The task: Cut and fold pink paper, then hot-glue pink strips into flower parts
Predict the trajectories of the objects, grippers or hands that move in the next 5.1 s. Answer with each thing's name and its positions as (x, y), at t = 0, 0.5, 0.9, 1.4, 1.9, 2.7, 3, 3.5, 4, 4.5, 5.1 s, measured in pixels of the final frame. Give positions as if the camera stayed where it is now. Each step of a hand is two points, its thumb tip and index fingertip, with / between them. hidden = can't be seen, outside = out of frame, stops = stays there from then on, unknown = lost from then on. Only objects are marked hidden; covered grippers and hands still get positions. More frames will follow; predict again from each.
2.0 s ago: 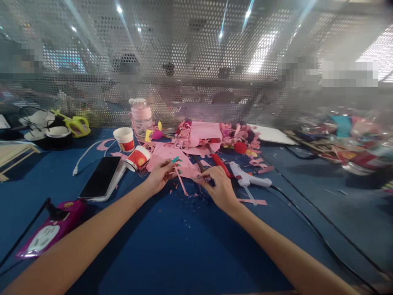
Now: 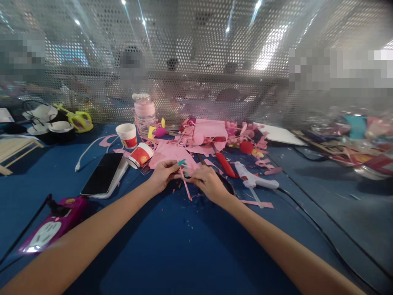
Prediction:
right hand: (188, 179)/(192, 185) (187, 184)/(191, 187) (188, 187)/(194, 191) (191, 193)/(197, 196) (195, 175)/(203, 188) (189, 185)/(194, 189) (195, 179)/(204, 192) (208, 168)/(207, 177) (206, 169)/(206, 173) (204, 171)/(203, 174) (204, 173)/(203, 175)

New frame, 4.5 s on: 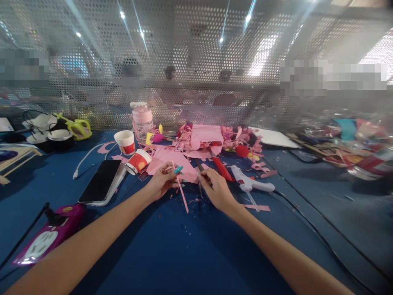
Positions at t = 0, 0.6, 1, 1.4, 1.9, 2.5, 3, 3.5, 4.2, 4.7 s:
narrow folded pink paper strip: (182, 194) (182, 193) (185, 193) (190, 193) (188, 192) (190, 191) (194, 192) (182, 176) (188, 180) (186, 185)
white hot glue gun: (246, 181) (246, 181) (246, 181) (246, 181) (246, 181) (246, 181) (246, 181) (245, 180) (239, 160) (238, 166)
left hand: (180, 172)/(175, 167) (180, 171)/(180, 162) (180, 173)/(175, 171) (182, 174)/(174, 175) (178, 169)/(176, 170) (183, 174)/(184, 169) (190, 184)/(188, 184) (187, 176)/(185, 175) (188, 177)/(188, 181) (189, 179)/(191, 183)
right hand: (200, 176)/(199, 179) (200, 177)/(199, 180) (199, 177)/(198, 180) (183, 192)/(181, 198) (182, 193)/(181, 200) (184, 192)/(185, 199) (185, 187)/(184, 190) (257, 190)/(248, 176) (240, 170)/(244, 163) (232, 170)/(234, 171)

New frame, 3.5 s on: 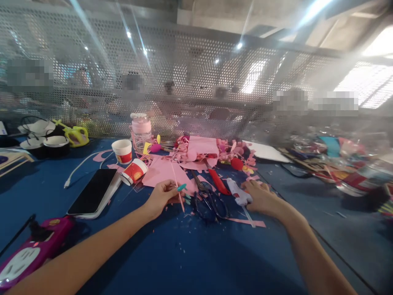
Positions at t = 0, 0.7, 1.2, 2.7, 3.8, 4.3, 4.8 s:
narrow folded pink paper strip: (178, 188) (184, 193) (182, 197) (197, 210) (206, 213) (207, 216) (207, 216)
white hot glue gun: (239, 193) (234, 174) (232, 179) (238, 196) stops
left hand: (183, 188)/(181, 187) (183, 189)/(184, 194) (185, 192)/(187, 196) (192, 203)/(196, 201) (184, 196)/(181, 187) (185, 195)/(183, 182) (182, 190)/(179, 179)
right hand: (251, 205)/(243, 190) (234, 183)/(238, 177) (227, 184)/(229, 185) (201, 186)/(200, 191) (206, 189)/(208, 198) stops

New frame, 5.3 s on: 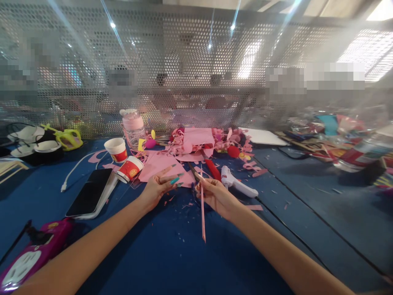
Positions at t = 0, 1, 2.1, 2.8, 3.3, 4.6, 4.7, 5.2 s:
narrow folded pink paper strip: (203, 204) (202, 207) (201, 207) (200, 213) (202, 212) stops
left hand: (176, 182)/(172, 167) (173, 180)/(174, 164) (175, 181)/(174, 167) (177, 192)/(180, 173) (173, 185)/(181, 172) stops
right hand: (200, 180)/(200, 187) (198, 180)/(197, 188) (198, 179)/(196, 186) (192, 186)/(194, 194) stops

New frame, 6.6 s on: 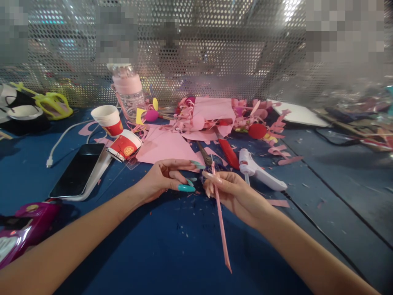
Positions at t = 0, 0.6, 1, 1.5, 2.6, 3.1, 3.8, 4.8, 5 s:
narrow folded pink paper strip: (220, 216) (221, 216) (220, 214) (221, 214) (215, 227) (213, 240) (209, 219) (212, 212) (206, 193)
left hand: (185, 188)/(190, 164) (178, 163)/(172, 167) (176, 161)/(177, 158) (182, 179)/(176, 162) (194, 180)/(202, 164) (202, 195)/(212, 193) (196, 185)/(196, 176) (188, 180)/(182, 176) (183, 173)/(176, 170)
right hand: (209, 177)/(212, 188) (209, 175)/(211, 186) (209, 174)/(210, 185) (208, 174)/(210, 187) (202, 191)/(206, 204) (201, 201)/(199, 206) (192, 200)/(201, 211) (197, 201)/(198, 211) (201, 203)/(200, 202)

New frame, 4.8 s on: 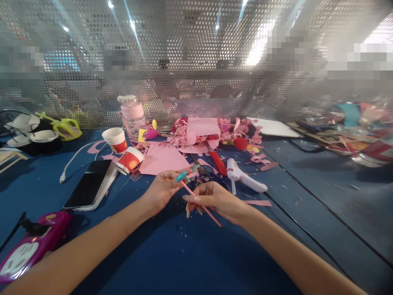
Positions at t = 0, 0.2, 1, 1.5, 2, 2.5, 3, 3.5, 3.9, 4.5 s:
narrow folded pink paper strip: (201, 204) (197, 191) (197, 186) (186, 162) (183, 160) (182, 155) (184, 155) (186, 158) stops
white hot glue gun: (241, 176) (241, 176) (241, 176) (239, 172) (239, 163) (220, 180) (217, 188) (216, 188) (217, 186) (218, 184)
left hand: (182, 181)/(178, 179) (178, 176)/(174, 175) (186, 195)/(190, 192) (188, 183)/(187, 182) (186, 181)/(187, 178) (185, 179)/(184, 175) (186, 183)/(183, 177) stops
right hand: (190, 196)/(191, 206) (193, 199)/(193, 200) (207, 183)/(203, 184) (242, 177)/(246, 156) (241, 168)/(244, 164) (219, 184)/(218, 186) (214, 191)/(216, 193) (213, 190)/(217, 194) (214, 189)/(220, 194) (213, 186)/(223, 193)

